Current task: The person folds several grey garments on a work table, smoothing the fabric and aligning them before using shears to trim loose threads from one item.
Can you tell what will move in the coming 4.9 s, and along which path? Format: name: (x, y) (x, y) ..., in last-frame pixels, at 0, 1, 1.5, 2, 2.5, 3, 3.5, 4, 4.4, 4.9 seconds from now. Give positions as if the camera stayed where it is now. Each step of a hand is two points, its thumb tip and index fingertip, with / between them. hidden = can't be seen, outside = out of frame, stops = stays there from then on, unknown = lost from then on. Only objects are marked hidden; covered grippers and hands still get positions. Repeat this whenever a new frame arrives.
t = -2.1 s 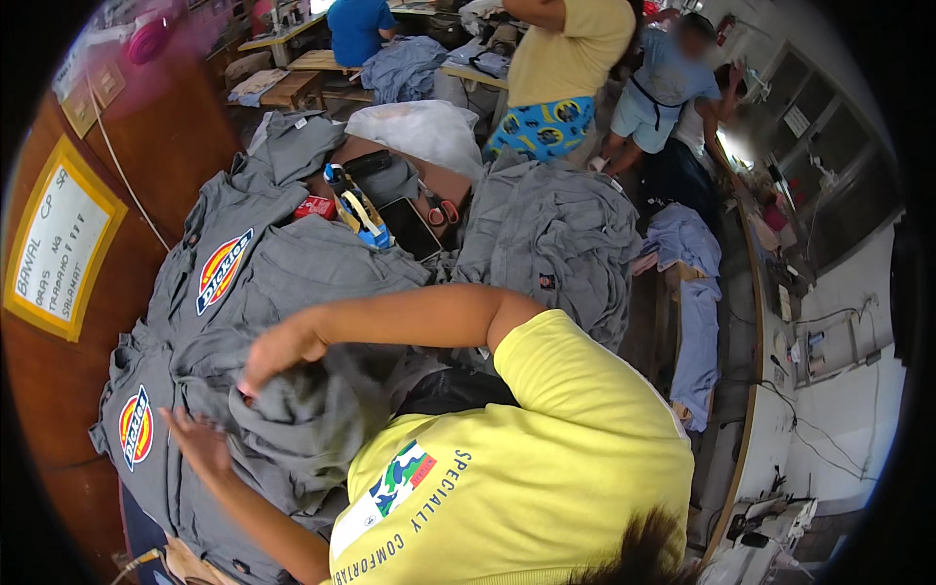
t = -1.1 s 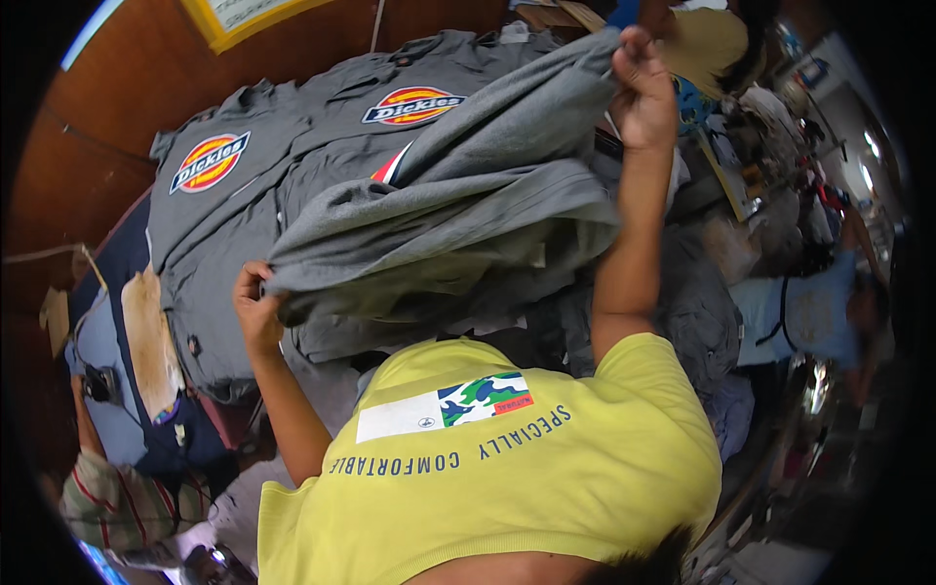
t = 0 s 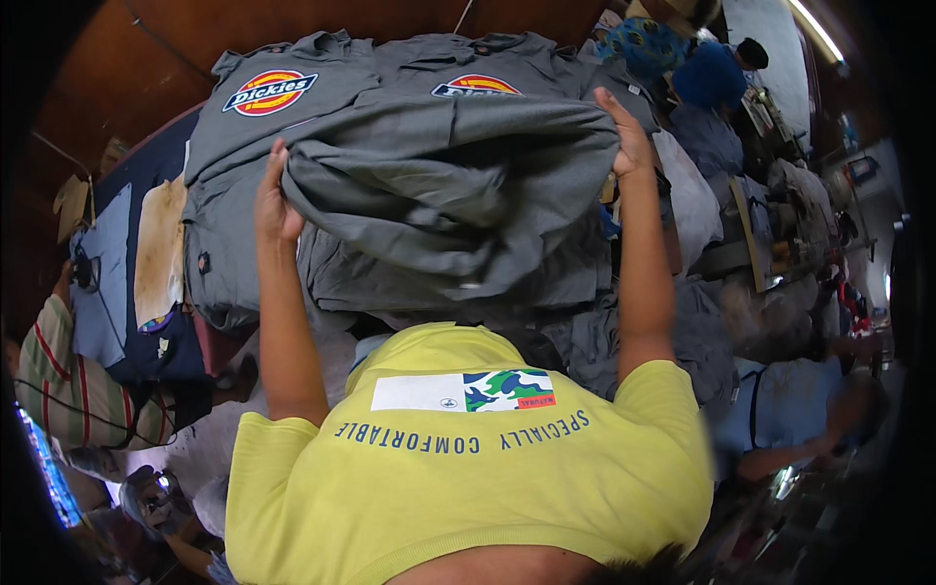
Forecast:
grey Dickies T-shirt: (453, 183) (444, 206) (436, 103) (458, 176) (207, 56) (425, 208) (408, 213) (412, 215) (435, 218) (450, 209)
left hand: (294, 158)/(294, 139) (393, 252)/(399, 258) unknown
right hand: (599, 95)/(592, 91) (509, 148)/(509, 141) unknown

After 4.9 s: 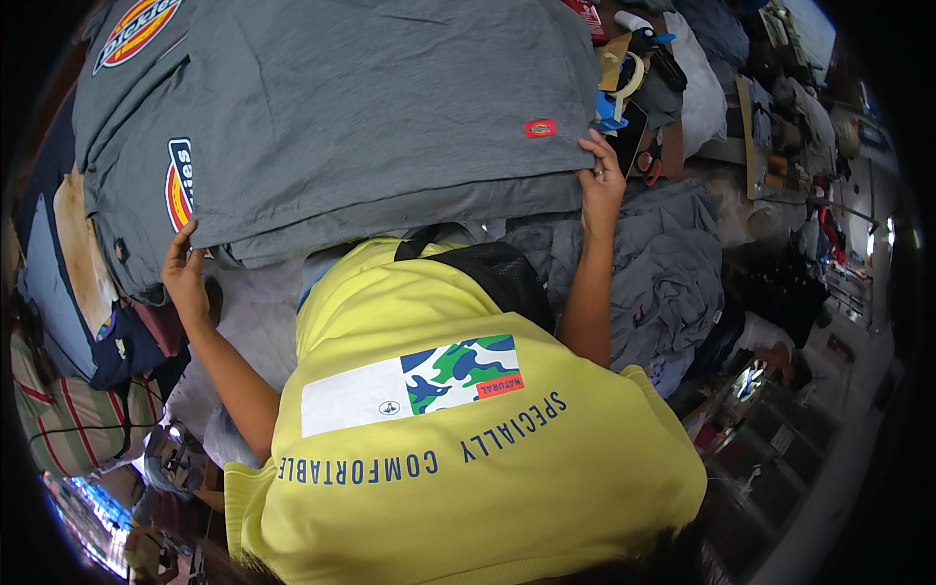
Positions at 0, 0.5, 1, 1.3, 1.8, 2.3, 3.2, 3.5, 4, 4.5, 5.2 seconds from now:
grey Dickies T-shirt: (388, 102) (383, 79) (388, 77) (395, 72) (395, 67) (386, 79) (389, 169) (382, 152) (385, 145) (360, 161) (368, 237)
left hand: (200, 247)/(194, 224) (179, 203)/(186, 203) (190, 227)/(190, 218) (201, 216)/(205, 208) (187, 161)/(191, 157) (162, 225)/(147, 198) (223, 271)/(225, 266) (255, 238)/(243, 221) (305, 60)/(295, 47) (266, 222)/(366, 216) (138, 248)/(172, 213)
right hand: (581, 168)/(583, 140) (584, 131)/(588, 126) (595, 128)/(595, 119) (599, 124)/(599, 125) (620, 110)/(618, 108) (633, 114)/(633, 115) (550, 203)/(560, 200) (492, 177)/(506, 168) (485, 110)/(474, 110) (414, 145)/(430, 136) (659, 198)/(654, 165)

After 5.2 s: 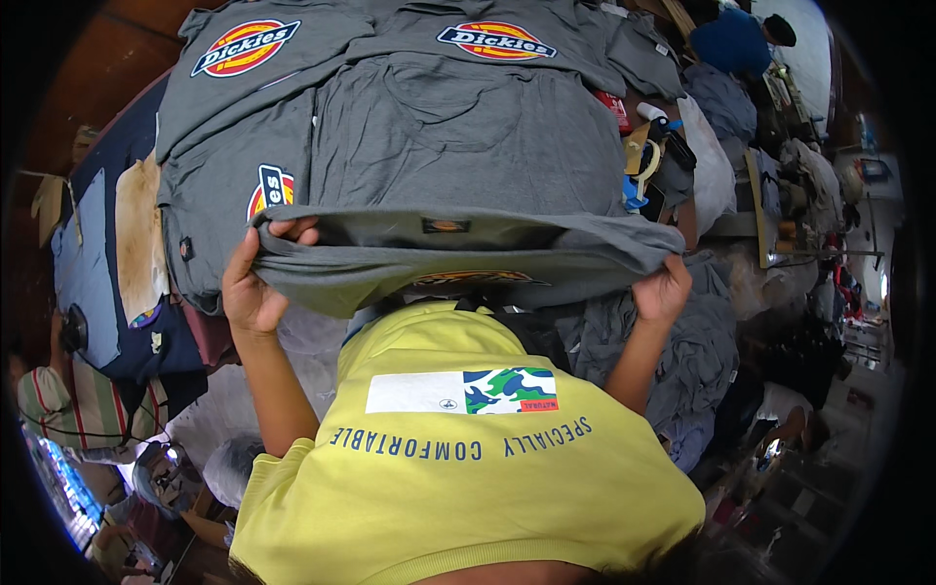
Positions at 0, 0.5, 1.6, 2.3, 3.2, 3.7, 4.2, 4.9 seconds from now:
grey Dickies T-shirt: (461, 263) (454, 288) (462, 209) (463, 207) (464, 204) (465, 196) (469, 197) (478, 218)
left hand: (245, 231)/(288, 212) (288, 246)/(318, 232) (315, 107)/(330, 101) (329, 97)/(369, 102) (334, 100)/(366, 107) (326, 72)/(358, 83) (490, 257)/(481, 185) (504, 269)/(479, 195)
right hand: (671, 252)/(667, 227) (618, 258)/(572, 252) (601, 94)/(568, 95) (585, 90)/(544, 99) (582, 82)/(545, 92) (596, 78)/(553, 82) (513, 231)/(466, 238) (533, 239)/(514, 247)

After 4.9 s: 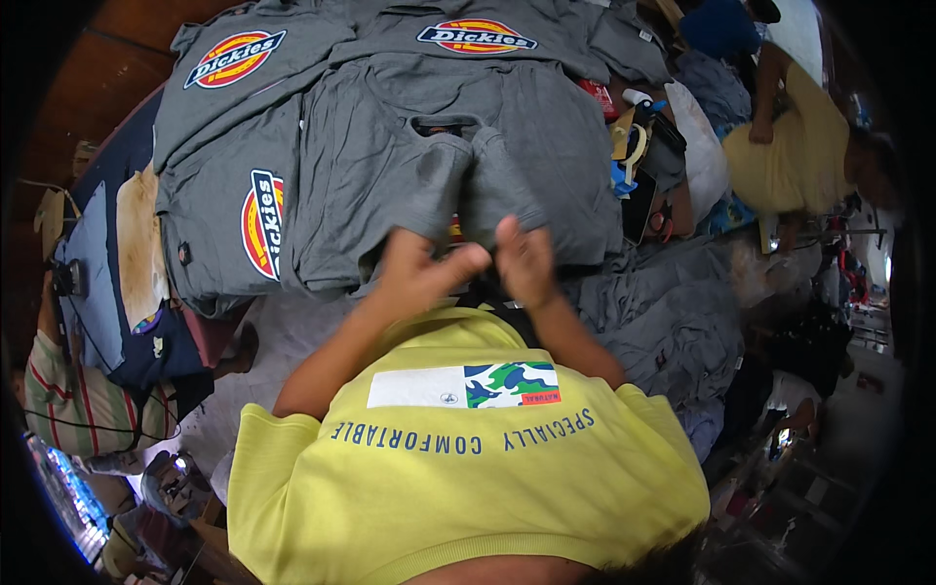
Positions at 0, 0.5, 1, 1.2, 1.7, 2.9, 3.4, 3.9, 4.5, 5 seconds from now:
grey Dickies T-shirt: (453, 205) (454, 205) (457, 197) (473, 199) (490, 188) (472, 199) (471, 200) (473, 194) (458, 195) (429, 196)
left hand: (480, 253)/(454, 183) (226, 96)/(254, 87) (447, 77)/(429, 92) (498, 60)/(504, 78) (481, 17)/(515, 36) (388, 68)/(445, 67) (396, 66)/(453, 70) (413, 57)/(455, 66) (497, 86)/(488, 89) (314, 297)/(302, 291)
right hand: (509, 223)/(493, 234) (653, 86)/(611, 80) (551, 70)/(526, 75) (549, 74)/(525, 89) (543, 276)/(560, 276) (566, 273)/(563, 263) (565, 271)/(564, 262) (564, 269)/(567, 260) (599, 233)/(610, 221) (354, 124)/(355, 112)

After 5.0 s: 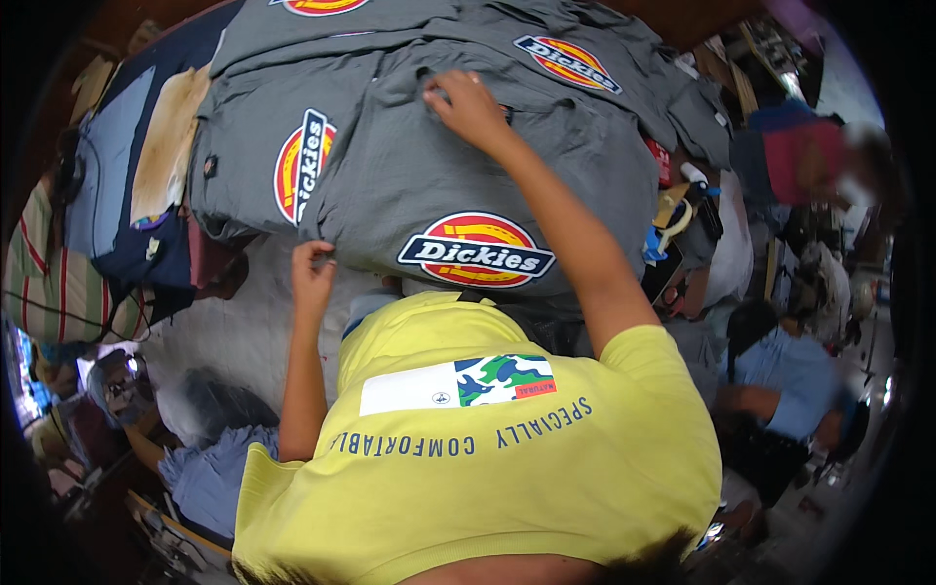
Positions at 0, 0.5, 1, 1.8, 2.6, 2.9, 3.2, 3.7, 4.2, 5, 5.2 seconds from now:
grey Dickies T-shirt: (475, 197) (462, 188) (474, 196) (479, 199) (466, 201) (464, 197) (463, 196) (483, 199) (490, 197) (501, 197) (502, 196)
left hand: (329, 255)/(319, 244) (350, 272)/(332, 255) (413, 284)/(417, 265) (389, 280)/(394, 269) (390, 293)/(378, 289) (370, 287)/(354, 265) (341, 280)/(341, 259) (331, 143)/(328, 132) (428, 47)/(414, 41) (331, 182)/(323, 182) (330, 243)/(318, 238)
right hand: (429, 102)/(434, 91) (421, 69)/(410, 61) (531, 118)/(518, 103) (523, 111)/(523, 101) (528, 109)/(528, 97) (528, 106)/(524, 94) (509, 84)/(512, 66) (591, 123)/(597, 105) (591, 110)/(608, 104) (631, 269)/(631, 261) (609, 311)/(615, 298)

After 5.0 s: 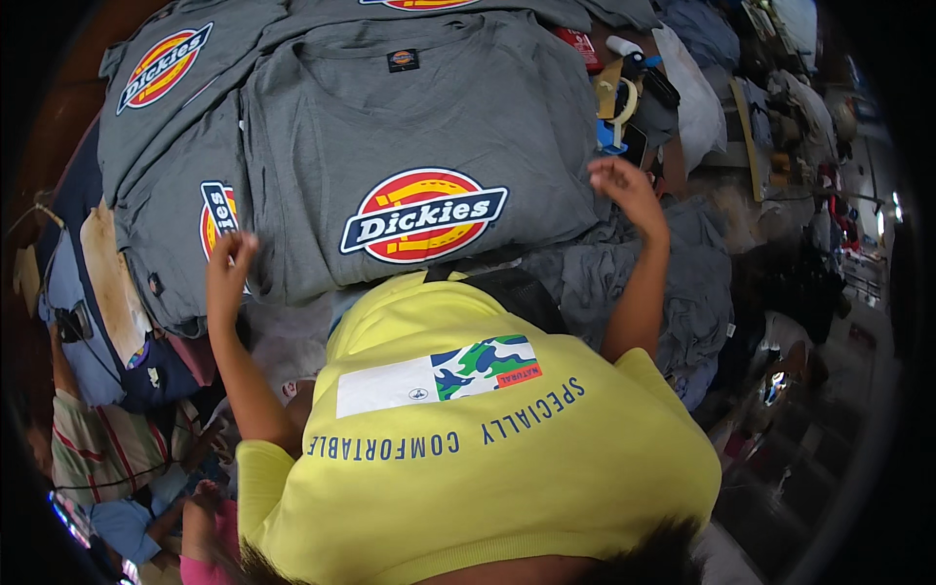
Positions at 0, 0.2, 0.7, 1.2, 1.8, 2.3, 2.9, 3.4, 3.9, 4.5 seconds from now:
left hand: (254, 239)/(248, 242) (284, 293)/(272, 292) (241, 291)/(245, 302) (255, 300)/(246, 293) (332, 153)/(308, 113) (294, 74)/(280, 53) (288, 67)/(265, 75) (283, 59)/(265, 69) (273, 57)/(264, 64) (236, 41)/(231, 50)
right hand: (590, 176)/(588, 166) (586, 224)/(588, 207) (583, 230)/(591, 223) (594, 222)/(599, 217) (473, 134)/(482, 91) (485, 51)/(487, 26) (483, 28)/(493, 23) (475, 27)/(492, 20) (479, 19)/(493, 18) outside

